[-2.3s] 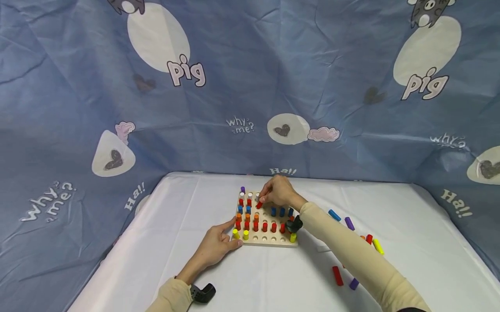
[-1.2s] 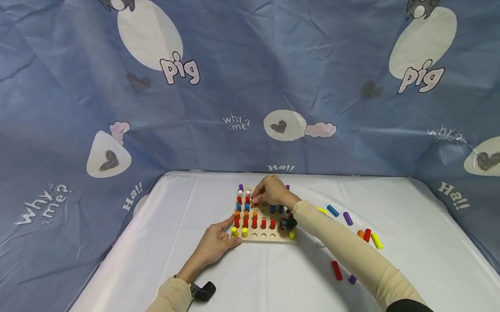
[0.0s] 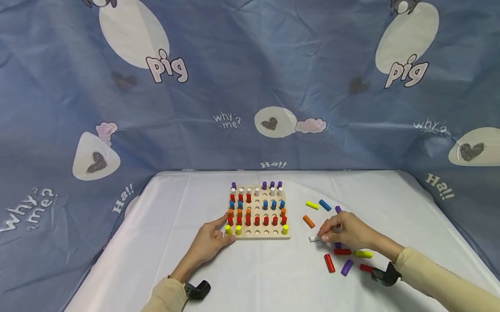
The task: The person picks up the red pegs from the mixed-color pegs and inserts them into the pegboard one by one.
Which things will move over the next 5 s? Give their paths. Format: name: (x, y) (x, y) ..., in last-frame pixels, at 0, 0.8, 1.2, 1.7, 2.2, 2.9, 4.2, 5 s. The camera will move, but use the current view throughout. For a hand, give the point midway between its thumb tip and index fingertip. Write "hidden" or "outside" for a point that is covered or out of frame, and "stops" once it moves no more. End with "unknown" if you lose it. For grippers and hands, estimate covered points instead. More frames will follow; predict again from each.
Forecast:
red peg: (330, 263) (328, 264) (328, 257) (305, 220) (281, 195) (260, 199) stops
right hand: (315, 239) (317, 260) (314, 253) (302, 219) (278, 194) (255, 195) (249, 196) (319, 207)

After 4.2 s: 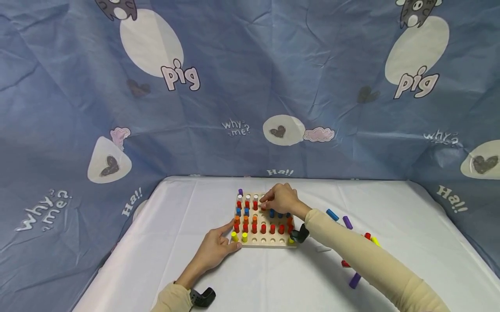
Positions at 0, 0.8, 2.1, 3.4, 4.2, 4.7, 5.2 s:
red peg: (367, 237) (367, 237) (369, 240) (340, 213) (293, 195) (279, 202) (275, 206)
right hand: (255, 204) (327, 216) (359, 235) (336, 208) (293, 192) (277, 199) (272, 201)

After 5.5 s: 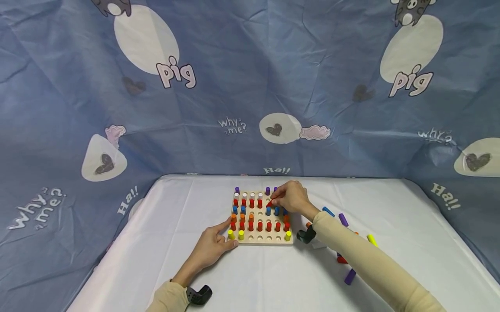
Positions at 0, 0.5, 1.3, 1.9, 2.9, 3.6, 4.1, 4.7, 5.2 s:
red peg: (342, 260) (342, 260) (342, 260) (346, 260) hidden (339, 232) (332, 219) (316, 205) (303, 201)
right hand: (266, 199) (262, 202) (295, 213) (331, 254) (333, 242) (333, 228) (329, 215) (315, 201) (300, 197)

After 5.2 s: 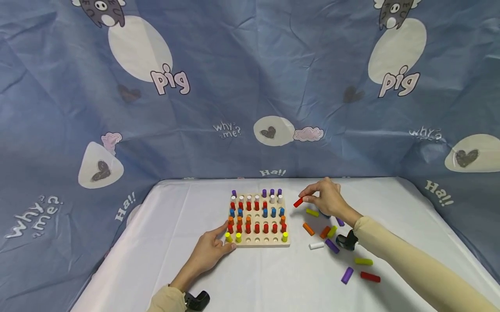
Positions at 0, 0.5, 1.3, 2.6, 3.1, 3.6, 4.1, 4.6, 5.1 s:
red peg: (299, 202) (281, 204) (275, 205) stops
right hand: (296, 198) (278, 199) (270, 201) (264, 204) (277, 203) (327, 229) (359, 250) (364, 270) (360, 281)

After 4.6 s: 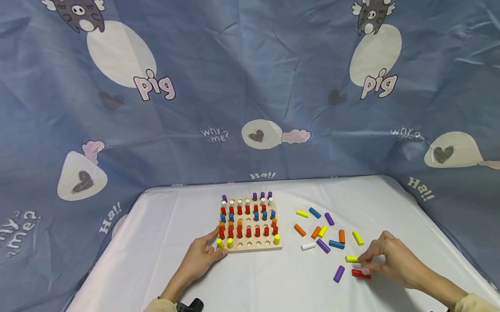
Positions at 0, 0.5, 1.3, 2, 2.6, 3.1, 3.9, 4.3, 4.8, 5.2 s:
red peg: (361, 274) (360, 276) (353, 256) (339, 239) (322, 227) (299, 214) (283, 207) (275, 208) stops
right hand: (354, 268) (352, 279) (346, 262) (332, 238) (319, 224) (297, 212) (280, 204) (271, 205) (268, 204) (265, 207)

